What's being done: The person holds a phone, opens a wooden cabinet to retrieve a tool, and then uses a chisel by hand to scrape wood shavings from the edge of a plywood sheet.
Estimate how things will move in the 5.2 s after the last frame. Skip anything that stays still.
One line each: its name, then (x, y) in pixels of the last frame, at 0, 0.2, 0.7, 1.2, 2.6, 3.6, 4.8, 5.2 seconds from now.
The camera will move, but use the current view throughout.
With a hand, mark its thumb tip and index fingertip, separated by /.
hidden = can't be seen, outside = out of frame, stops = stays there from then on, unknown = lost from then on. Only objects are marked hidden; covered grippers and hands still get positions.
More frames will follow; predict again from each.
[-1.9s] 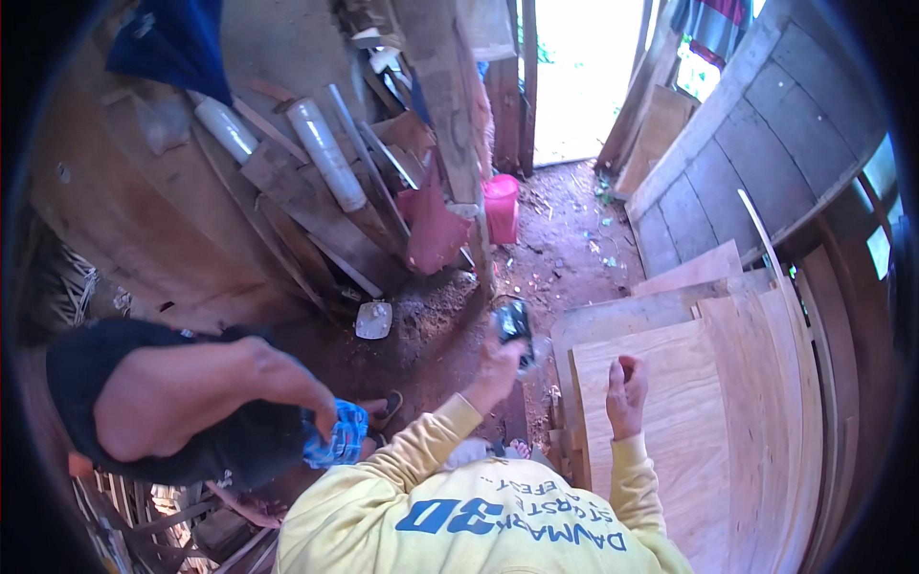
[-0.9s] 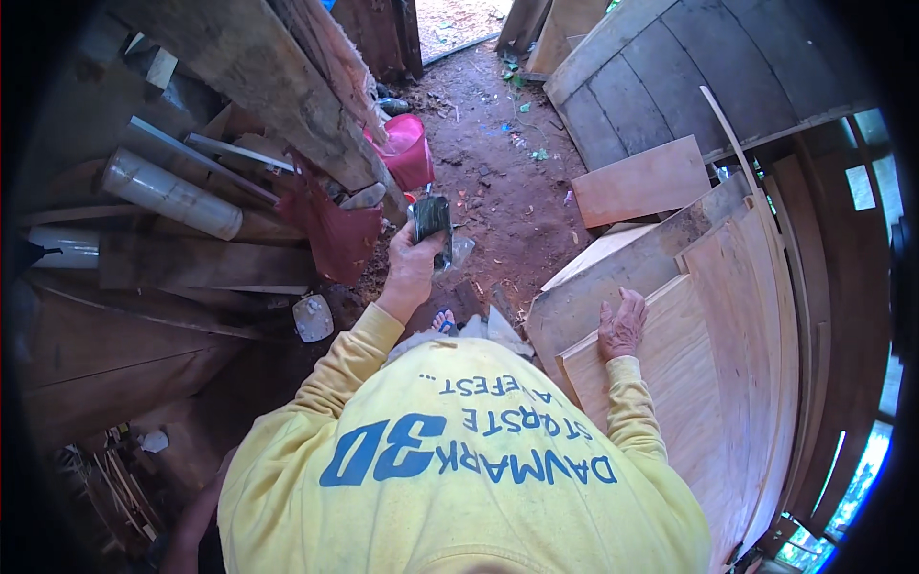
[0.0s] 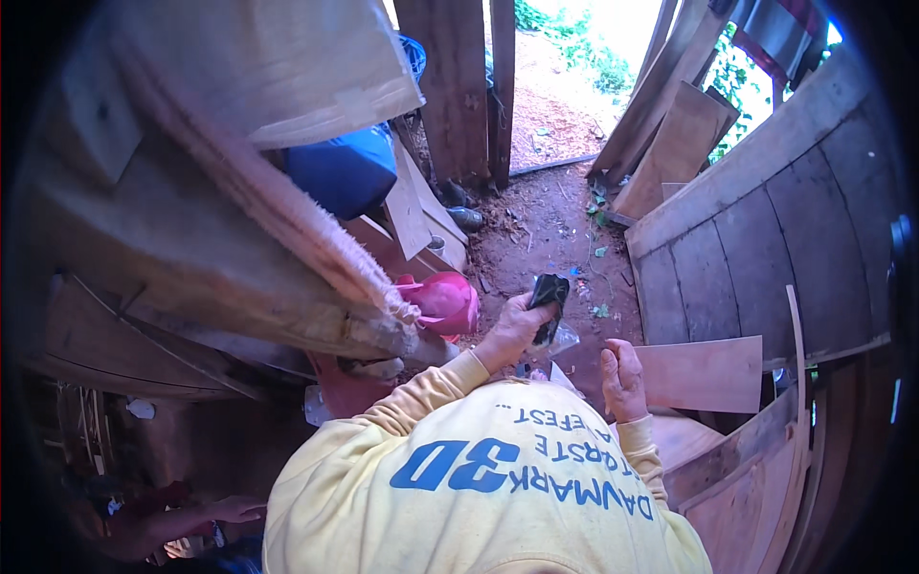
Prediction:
dark phone in clear plastic wrap: (547, 307) (578, 286) (527, 213) (514, 242) (507, 407) (514, 415) (523, 416) (532, 418)
left hand: (554, 301)/(558, 302) (581, 286)/(585, 285) (525, 214)/(523, 208) (520, 241)/(504, 239) (508, 404)/(509, 398) (517, 411)/(509, 405) (525, 416)/(523, 411) (531, 414)/(527, 407)
right hand: (603, 347)/(608, 336) (600, 302)/(591, 292) (533, 214)/(520, 209) (520, 227)/(509, 231) unknown

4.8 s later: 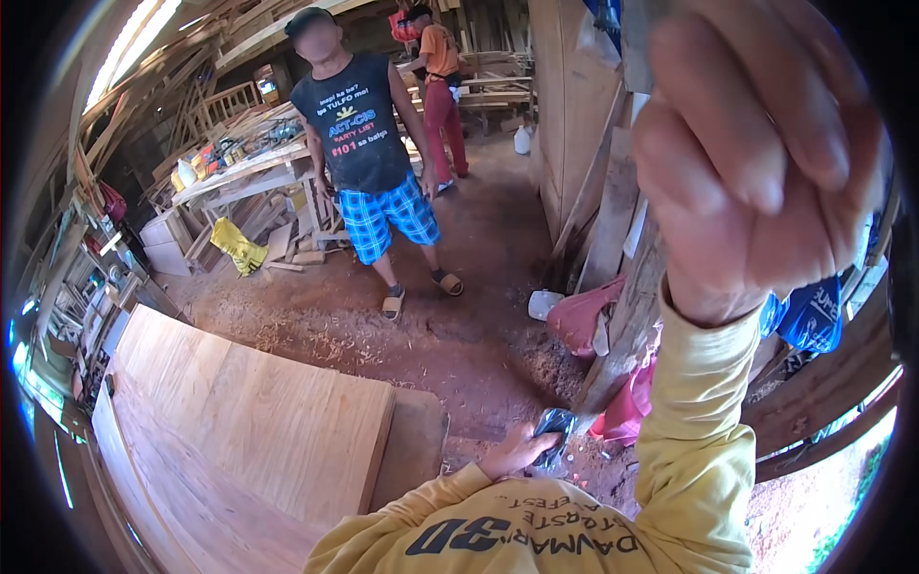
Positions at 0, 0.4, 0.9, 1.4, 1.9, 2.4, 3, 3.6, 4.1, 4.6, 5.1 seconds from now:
dark phone in clear plastic wrap: (551, 435) (551, 438) (554, 442) (561, 444) (560, 443) (552, 434) (513, 386) (521, 397) (532, 405) (452, 389) (452, 392)
left hand: (552, 434)/(554, 437) (557, 435)/(561, 437) (560, 441)/(565, 441) (567, 440)/(569, 442) (565, 441)/(571, 439) (556, 435)/(561, 434) (514, 383)/(521, 384) (527, 396)/(532, 399) (538, 406)/(540, 400) (464, 387)/(471, 390) (470, 395)/(470, 390)

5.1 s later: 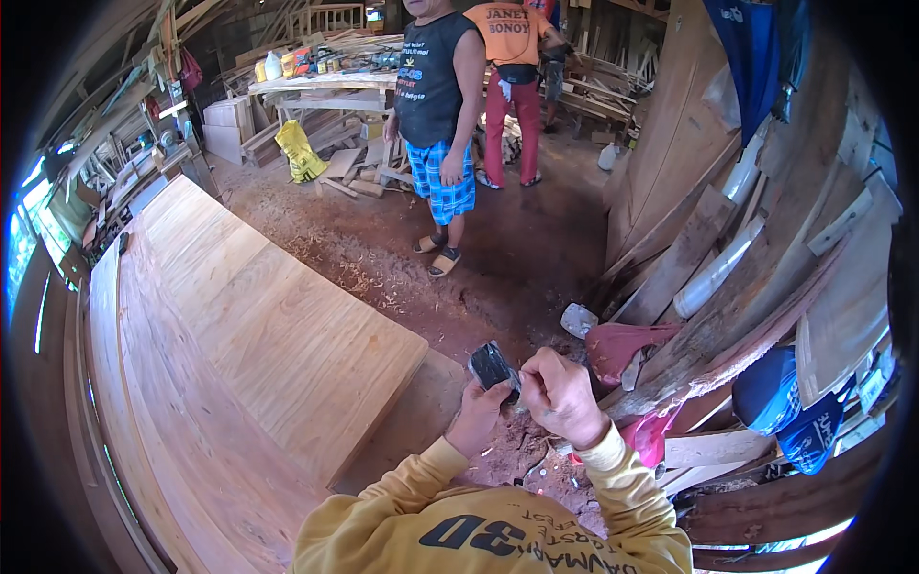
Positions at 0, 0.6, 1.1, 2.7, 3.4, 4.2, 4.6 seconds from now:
dark phone in clear plastic wrap: (492, 370) (478, 282) (493, 329) (636, 435) (742, 445) (719, 435) (716, 455)
left hand: (508, 380)/(510, 376) (478, 296)/(490, 247) (490, 331)/(499, 297) (634, 429)/(639, 424) (739, 445)/(742, 442) (703, 443)/(703, 440) (689, 462)/(685, 463)
right hand: (526, 374)/(530, 371) (567, 297)/(553, 223) (562, 336)/(554, 288) (630, 456)/(643, 446) (747, 456)/(746, 447) (723, 447)/(731, 440) (728, 460)/(721, 459)

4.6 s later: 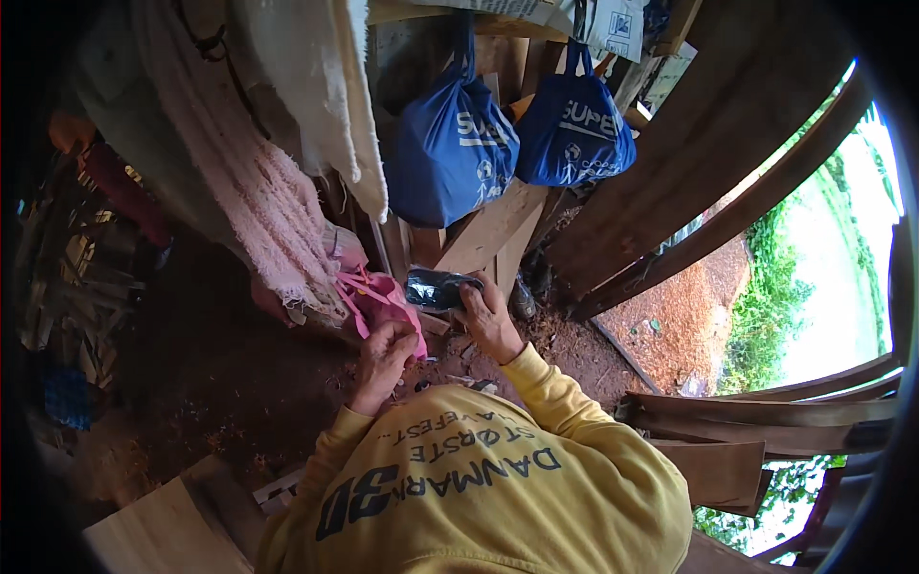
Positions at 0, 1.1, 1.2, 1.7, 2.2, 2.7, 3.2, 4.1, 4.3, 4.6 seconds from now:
dark phone in clear plastic wrap: (442, 291) (471, 290) (467, 294) (424, 341) (371, 315) hidden hidden hidden hidden hidden
left hand: (417, 332)/(416, 333) (458, 321)/(455, 317) (451, 316)/(451, 311) (400, 377)/(397, 370) (361, 438)/(357, 432) (380, 436)/(378, 430) (395, 447)/(394, 443) (282, 501)/(274, 496) (248, 527)/(236, 526) (241, 557)/(228, 564)
right hand: (462, 282)/(458, 284) (487, 285)/(485, 278) (483, 287)/(481, 282) (433, 337)/(438, 336) (367, 317)/(369, 315) (376, 315)/(379, 309) (365, 301)/(366, 295) (395, 345)/(387, 337) (395, 390)/(392, 384) (391, 417)/(388, 409)

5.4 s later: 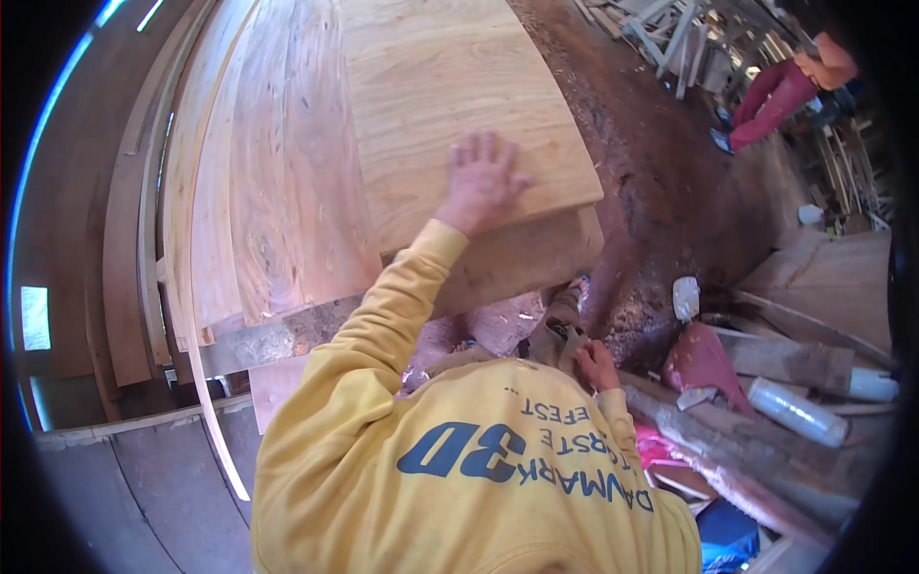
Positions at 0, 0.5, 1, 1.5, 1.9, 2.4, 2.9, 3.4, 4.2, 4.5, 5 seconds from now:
left hand: (529, 181)/(513, 144) (447, 144)/(411, 122) (429, 149)/(399, 127) (407, 149)/(376, 140) (401, 135)/(358, 143) (349, 132)/(312, 149) (390, 61)/(353, 65) (376, 52)/(344, 65) outside outside/(608, 2) (689, 40)/(686, 43)
right hand: (577, 345)/(583, 342) (605, 292)/(608, 293) (613, 264)/(614, 267) (650, 264)/(652, 266) (646, 246)/(649, 255) (610, 128)/(614, 138) (603, 94)/(608, 104) (572, 75)/(577, 87) (607, 114)/(603, 119) (655, 78)/(648, 85) (733, 82)/(728, 86)

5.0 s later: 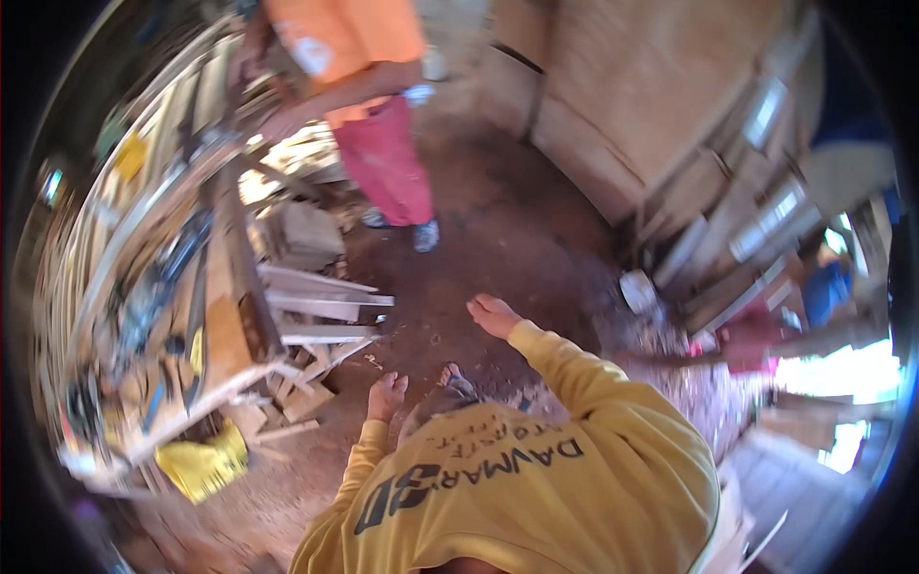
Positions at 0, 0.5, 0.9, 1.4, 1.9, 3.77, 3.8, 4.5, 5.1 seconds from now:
plywood cabinet door: (653, 79) (653, 79) (653, 79) (653, 79) (677, 21) outside stops
left hand: (408, 374)/(401, 368) (525, 269)/(521, 259) (566, 179)/(558, 180) (577, 36)/(577, 36) outside (554, 16)/(566, 23) (555, 16)/(567, 24) outside outside
right hand: (475, 306)/(481, 313) (576, 387)/(572, 399) (613, 237)/(607, 247) (605, 227)/(600, 239) (578, 174)/(574, 182) (635, 83)/(631, 85) (640, 77)/(638, 80) (790, 21)/(799, 33) unknown

